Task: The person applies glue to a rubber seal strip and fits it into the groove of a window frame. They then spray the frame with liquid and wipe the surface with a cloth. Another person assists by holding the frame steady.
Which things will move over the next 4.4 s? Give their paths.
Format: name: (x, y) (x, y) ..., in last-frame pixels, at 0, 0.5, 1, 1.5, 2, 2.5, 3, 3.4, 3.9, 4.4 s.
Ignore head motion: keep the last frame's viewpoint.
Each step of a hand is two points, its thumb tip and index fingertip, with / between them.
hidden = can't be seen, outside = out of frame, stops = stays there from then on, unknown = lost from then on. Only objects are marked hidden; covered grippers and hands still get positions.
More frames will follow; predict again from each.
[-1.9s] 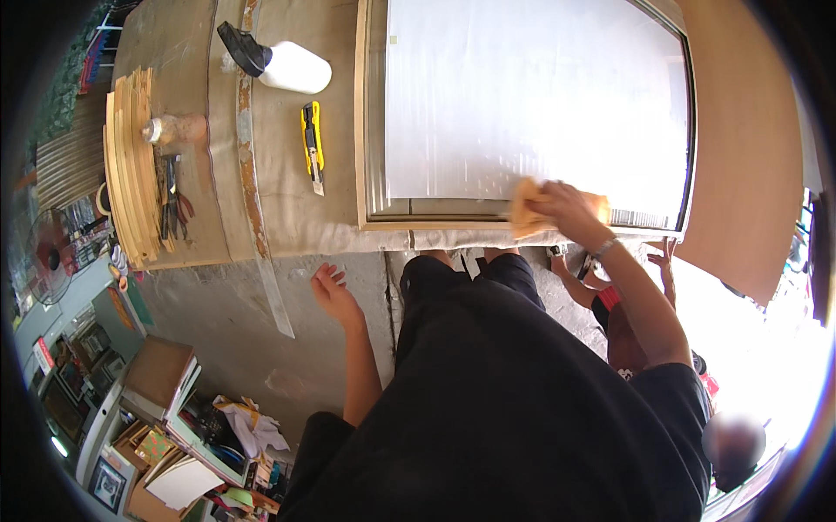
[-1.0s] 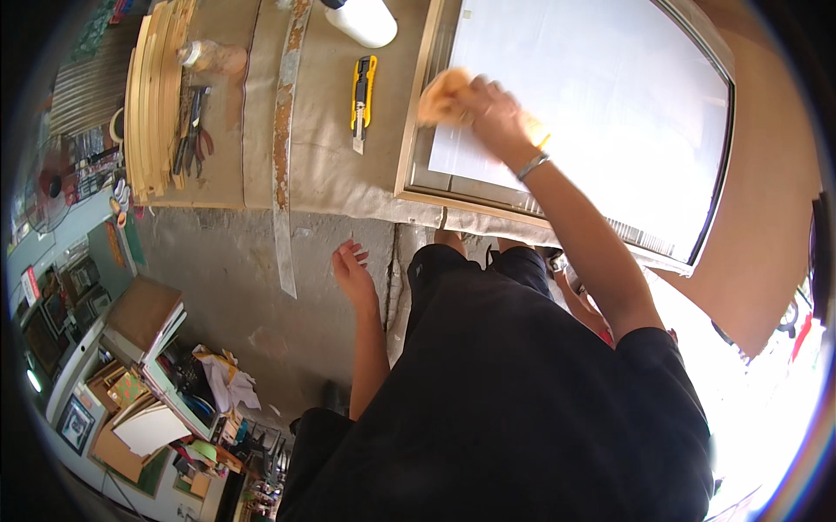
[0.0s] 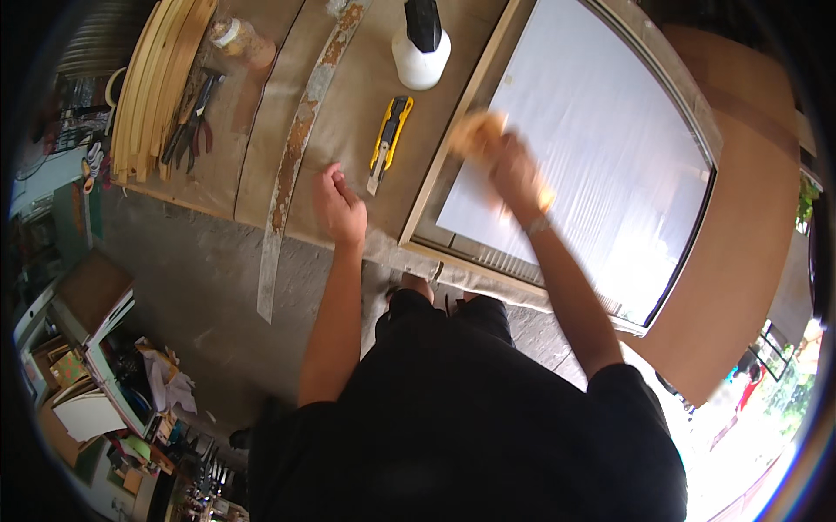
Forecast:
orange cloth: (489, 146) (501, 121) (526, 72) (520, 81) (537, 47) (542, 37) (559, 12) (540, 41) (545, 33) (489, 177)
right hand: (493, 161)/(483, 143) (508, 140)/(496, 118) (527, 91)/(518, 68) (530, 91)/(519, 62) (549, 50)/(540, 29) (552, 43)/(541, 22) (561, 22)/(555, 9) (550, 51)/(541, 31) (551, 44)/(542, 20) (494, 167)/(483, 147)

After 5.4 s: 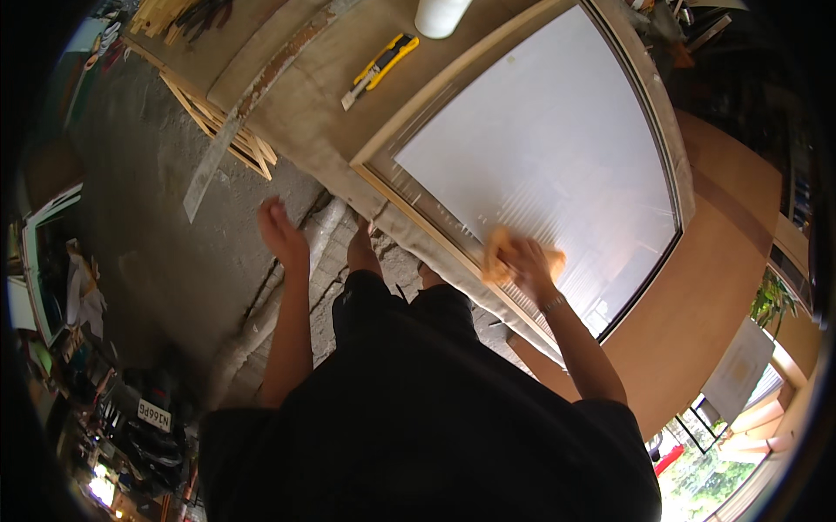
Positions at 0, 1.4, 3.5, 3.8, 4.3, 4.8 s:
orange cloth: (515, 258) (556, 308) (561, 334) (577, 352) (566, 340) (526, 299)
left hand: (280, 205)/(281, 196) (398, 233)/(387, 216) (363, 229)/(351, 197) (366, 228)/(346, 192) (362, 226)/(337, 190) (364, 231)/(350, 199)
right hand: (507, 258)/(489, 244) (554, 311)/(541, 306) (557, 335)/(561, 336) (569, 353)/(566, 353) (563, 341)/(562, 337) (524, 307)/(524, 300)

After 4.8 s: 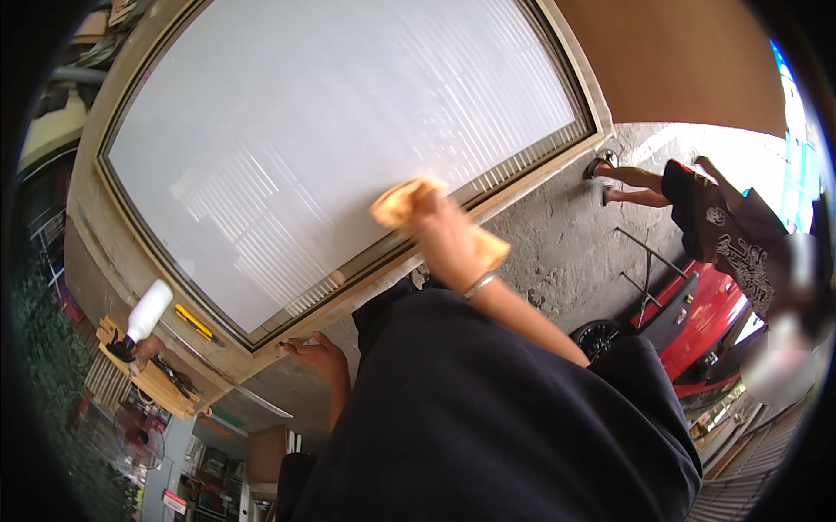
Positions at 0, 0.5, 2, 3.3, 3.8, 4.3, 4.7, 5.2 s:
orange cloth: (421, 213) (485, 182) (447, 210) (435, 227) (555, 176) (594, 139) (560, 97) (570, 98)
white spray bottle with black trigger head: (145, 317) (145, 317) (176, 295) (181, 372) (156, 311) (173, 358) stops
left hand: (317, 332)/(289, 340) (326, 326)/(296, 333) (193, 303)/(177, 268) (158, 372)/(146, 372) (136, 304)/(141, 312) (184, 346)/(180, 366) (334, 372)/(332, 383) (427, 295)/(411, 301)
right hand: (426, 224)/(423, 213) (487, 188)/(459, 183) (490, 180)/(414, 181) (441, 225)/(406, 205) (544, 183)/(553, 182) (591, 146)/(588, 140) (561, 106)/(554, 99) (572, 104)/(564, 97)

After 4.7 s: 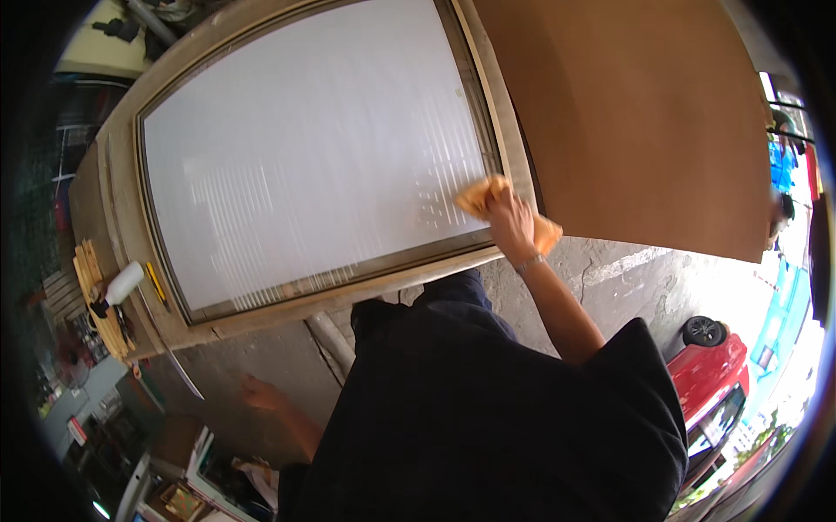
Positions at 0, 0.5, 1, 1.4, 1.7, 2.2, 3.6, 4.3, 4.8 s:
orange cloth: (496, 204) (507, 206) (531, 201) (527, 226) (503, 116) (492, 120) (474, 74) (458, 44) (453, 4)
left hand: (245, 372)/(242, 382) (338, 339)/(326, 340) (317, 343)/(310, 345) (312, 313)/(311, 309) (309, 305)/(311, 302) (306, 315)/(313, 304) (335, 303)/(306, 320) (337, 315)/(308, 339) (334, 310)/(304, 332)
right hand: (494, 212)/(491, 204) (506, 211)/(503, 204) (529, 206)/(511, 191) (527, 227)/(520, 212) (503, 127)/(498, 118) (495, 131)/(488, 122) (475, 80)/(470, 73) (463, 47)/(454, 44) (461, 15)/(452, 11)

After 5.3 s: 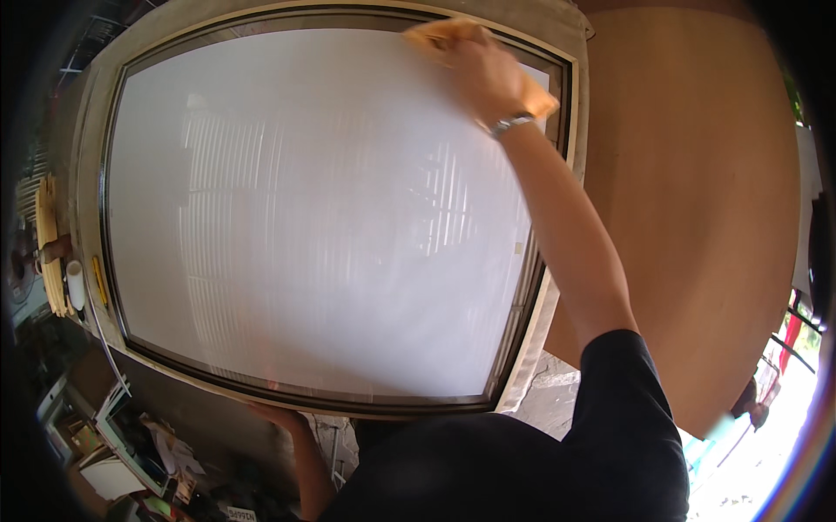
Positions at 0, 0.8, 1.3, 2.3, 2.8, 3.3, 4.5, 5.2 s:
orange cloth: (468, 55) (493, 59) (447, 44) (184, 60) (269, 31) (162, 78) (152, 78) (149, 120)
left hand: (268, 385)/(249, 390) (217, 393)/(223, 386) (223, 393)/(228, 385) (230, 392)/(236, 383) (226, 389)/(234, 381) (217, 383)/(224, 375) (218, 394)/(224, 385) (236, 396)/(242, 382)
right hand: (463, 59)/(470, 57) (478, 72)/(474, 56) (442, 62)/(439, 45) (184, 71)/(182, 58) (267, 52)/(274, 39) (160, 84)/(157, 77) (148, 81)/(145, 74) (147, 130)/(145, 118)

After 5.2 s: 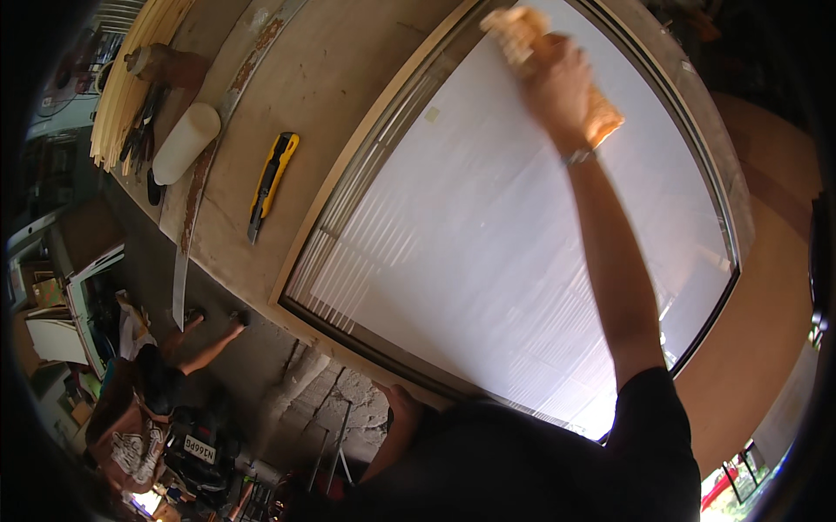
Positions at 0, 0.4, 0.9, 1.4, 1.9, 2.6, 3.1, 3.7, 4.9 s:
orange cloth: (542, 59) (487, 292) (529, 367) (363, 285) (456, 174) (544, 52) (603, 74) (720, 274) (609, 425)
left hand: (395, 390)/(380, 367) (398, 382)/(382, 359) (375, 373)/(358, 354) (348, 353)/(329, 336) (349, 354)/(331, 337) (353, 361)/(333, 348) (346, 364)/(324, 352) (335, 342)/(300, 336) (300, 319)/(286, 312)
right hand: (529, 65)/(531, 47) (486, 303)/(466, 280) (516, 388)/(495, 374) (357, 296)/(308, 288) (412, 185)/(406, 150) (520, 47)/(519, 15) (585, 59)/(586, 29) (718, 262)/(726, 260) (605, 428)/(607, 417)

